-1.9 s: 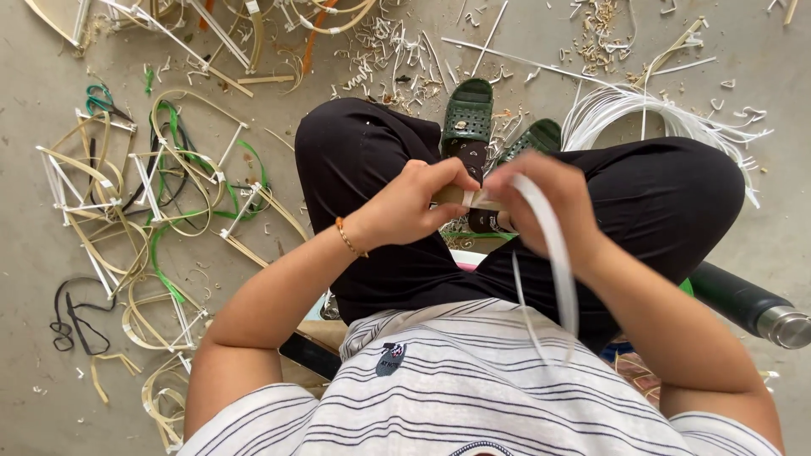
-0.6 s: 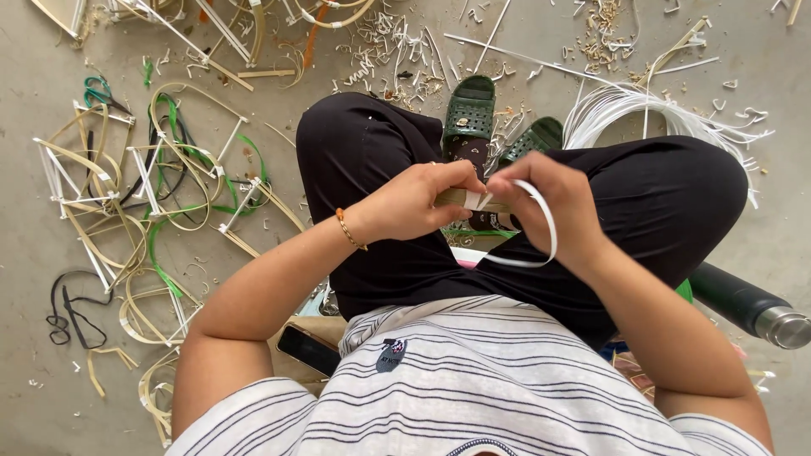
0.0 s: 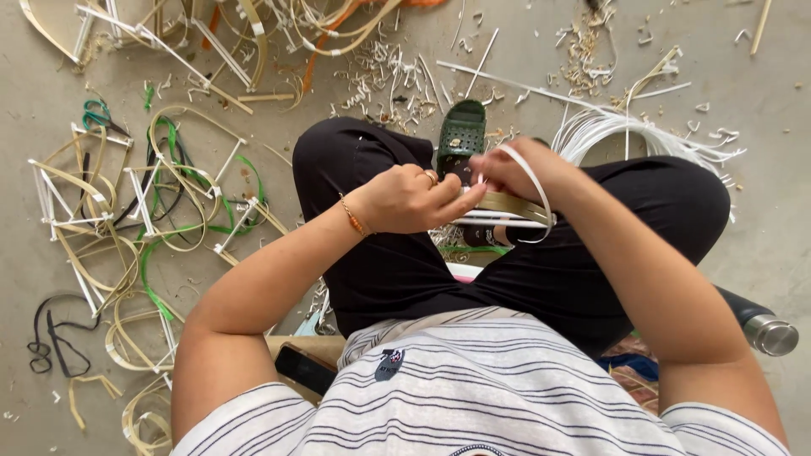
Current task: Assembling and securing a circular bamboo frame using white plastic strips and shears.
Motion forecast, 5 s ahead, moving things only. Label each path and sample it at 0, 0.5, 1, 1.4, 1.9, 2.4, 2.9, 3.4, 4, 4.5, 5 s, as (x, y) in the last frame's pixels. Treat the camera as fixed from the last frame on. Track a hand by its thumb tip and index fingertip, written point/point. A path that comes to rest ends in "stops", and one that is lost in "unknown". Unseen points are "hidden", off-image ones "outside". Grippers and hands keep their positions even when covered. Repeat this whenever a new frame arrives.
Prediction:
U-shaped bamboo frame with white crossbars: (497, 205) (453, 159) (460, 132) (477, 134) (479, 136) (468, 135) (479, 139) (526, 194) (422, 146) (403, 205) (499, 136)
white plastic strip: (539, 187) (549, 181) (560, 172) (571, 165) (551, 163) (561, 149) (558, 159) (521, 139) (490, 317) (616, 343) (660, 137)
left hand: (448, 199)/(480, 185) (426, 173)/(443, 163) (421, 171)/(443, 174) (424, 174)/(448, 177) (432, 174)/(455, 176) (433, 176)/(453, 178) (436, 175)/(456, 176) (432, 168)/(452, 173) (448, 147)/(467, 145) (449, 152)/(469, 147) (595, 82)/(589, 96)
right hand: (477, 158)/(487, 180) (487, 165)/(465, 155) (718, 102)/(725, 96) (467, 154)/(473, 136) (453, 166)/(456, 149) (456, 173)/(454, 154) (451, 180)/(449, 160) (440, 194)/(449, 188) (471, 216)/(470, 190) (548, 275)/(523, 283) (663, 250)/(642, 265)

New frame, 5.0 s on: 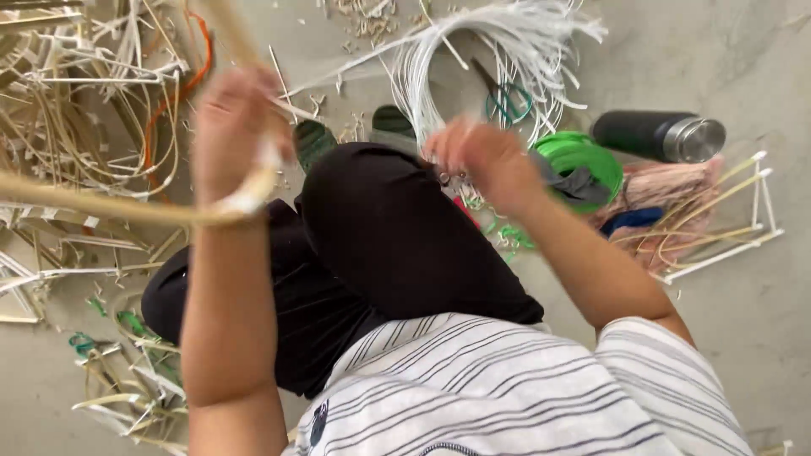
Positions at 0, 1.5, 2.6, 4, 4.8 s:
U-shaped bamboo frame with white crossbars: (215, 209) (311, 142) (381, 197) (388, 255) (337, 242)
white plastic strip: (348, 66) (264, 71) (93, 292) stops
teal-handled scissors: (503, 98) (404, 122) (447, 32) (481, 7) hidden
left hand: (247, 79)/(261, 92) (335, 68)/(348, 71) (292, 226)/(232, 198) (186, 187)/(188, 153) (261, 201)/(273, 211)
right hand: (464, 150)/(469, 171) (390, 141)/(392, 96) (400, 42)/outside (466, 25)/outside (372, 252)/(355, 227)

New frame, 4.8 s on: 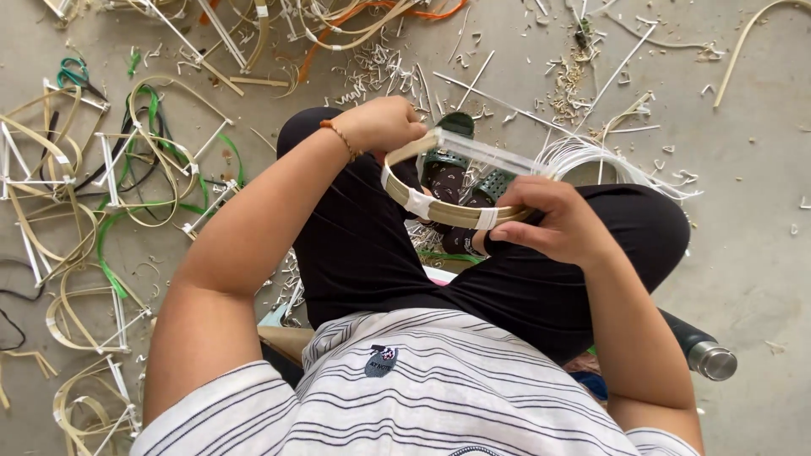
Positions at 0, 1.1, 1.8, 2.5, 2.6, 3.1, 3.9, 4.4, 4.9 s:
U-shaped bamboo frame with white crossbars: (450, 210) (459, 147) (469, 194) (451, 206) (452, 205) (456, 197) (477, 200) (475, 202) (488, 224)
left hand: (419, 130)/(409, 145) (443, 100)/(446, 88) (461, 209)/(455, 187) (434, 220)/(438, 203) (432, 219)/(437, 202) (440, 209)/(448, 189) (428, 207)/(434, 203) (423, 205)/(428, 200) (452, 125)/(428, 46)
right hand: (495, 240)/(502, 214) (489, 117)/(501, 120) (472, 213)/(470, 182) (457, 224)/(473, 216) (458, 222)/(474, 211) (462, 212)/(463, 189) (555, 213)/(528, 161) (548, 187)/(551, 153) (542, 200)/(540, 175)

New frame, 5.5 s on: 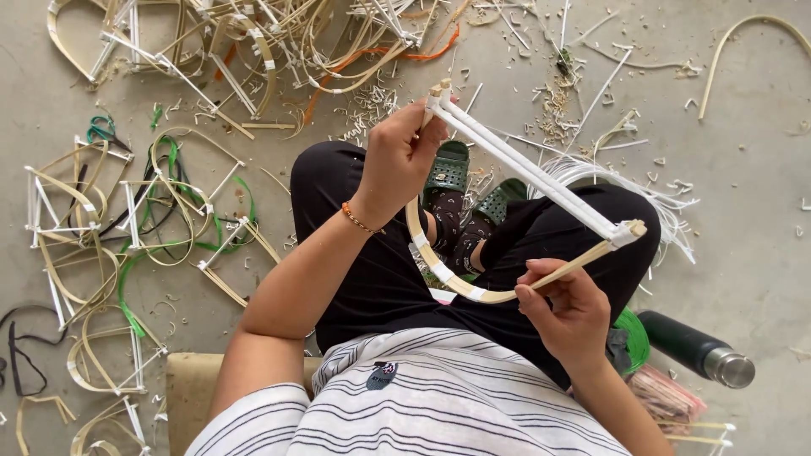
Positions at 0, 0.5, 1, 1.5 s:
U-shaped bamboo frame with white crossbars: (488, 253) (409, 216) (443, 231) (409, 272)
red-handled pruning shears: hidden (533, 266) (515, 264) (582, 284)
left hand: (446, 121)/(451, 102) (453, 130)/(457, 153) (469, 158)/(475, 173) (459, 190)/(466, 162)
right hand: (523, 290)/(532, 264) (577, 311)/(581, 306) (525, 282)/(539, 271) (602, 307)/(609, 295)

